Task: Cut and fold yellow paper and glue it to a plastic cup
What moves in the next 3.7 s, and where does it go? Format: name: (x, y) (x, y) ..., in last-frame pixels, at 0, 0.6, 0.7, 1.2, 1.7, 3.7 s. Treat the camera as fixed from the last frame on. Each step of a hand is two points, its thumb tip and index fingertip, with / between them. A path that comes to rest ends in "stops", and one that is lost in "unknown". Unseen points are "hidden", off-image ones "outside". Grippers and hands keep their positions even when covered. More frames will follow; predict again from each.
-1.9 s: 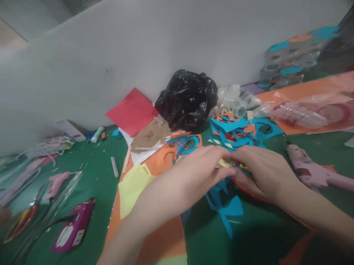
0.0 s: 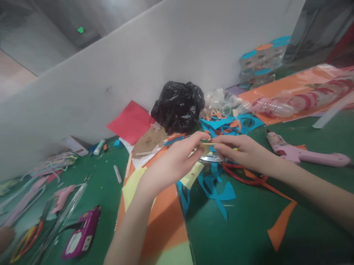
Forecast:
folded yellow paper cutout: (209, 144) (207, 146) (207, 147) (200, 141) (206, 145) (149, 119)
large pink hot glue gun: (291, 154) (291, 154) (291, 154) (291, 154) (291, 154) (200, 150)
left hand: (205, 148)/(213, 143) (206, 139)/(197, 151) (210, 138)/(196, 152) (193, 127)/(189, 137) (205, 140)/(202, 137) (142, 123)/(142, 115)
right hand: (213, 146)/(215, 155) (212, 144)/(208, 139) (214, 143)/(212, 140) (218, 145)/(209, 147) (212, 147)/(204, 138) (215, 161)/(224, 161)

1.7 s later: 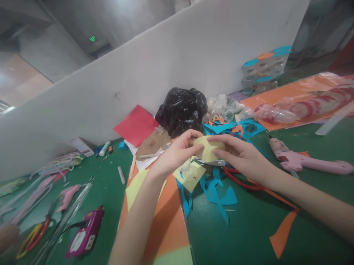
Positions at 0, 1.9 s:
folded yellow paper cutout: (208, 149) (154, 123)
large pink hot glue gun: (293, 160) (203, 153)
left hand: (207, 144)/(204, 141) (148, 126)/(147, 119)
right hand: (214, 151)/(206, 142) (217, 165)/(226, 165)

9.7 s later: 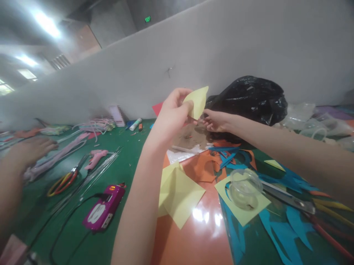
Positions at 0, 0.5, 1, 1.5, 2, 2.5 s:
small clear plastic cup: (202, 118) (214, 118) (271, 154) (253, 172) (250, 177) (252, 181)
right hand: (198, 111)/(203, 118) (216, 110)/(219, 123) (269, 144)/(282, 164) (253, 168)/(259, 171) (255, 183)/(254, 170) (265, 190)/(254, 171)

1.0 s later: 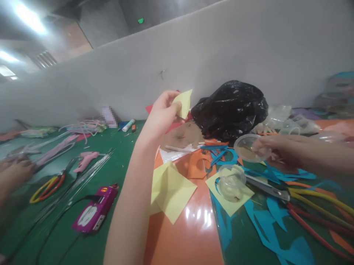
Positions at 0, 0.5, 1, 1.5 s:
small clear plastic cup: (251, 149) (236, 165) (235, 171) (236, 173)
right hand: (251, 141)/(263, 159) (238, 162)/(244, 166) (240, 176)/(240, 165) (247, 182)/(239, 166)

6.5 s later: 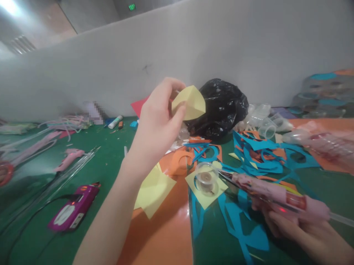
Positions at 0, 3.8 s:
folded yellow paper cutout: (189, 103) (176, 109)
left hand: (184, 105)/(189, 96) (169, 113)/(178, 106)
right hand: (265, 212)/(256, 214) (268, 210)/(268, 222)

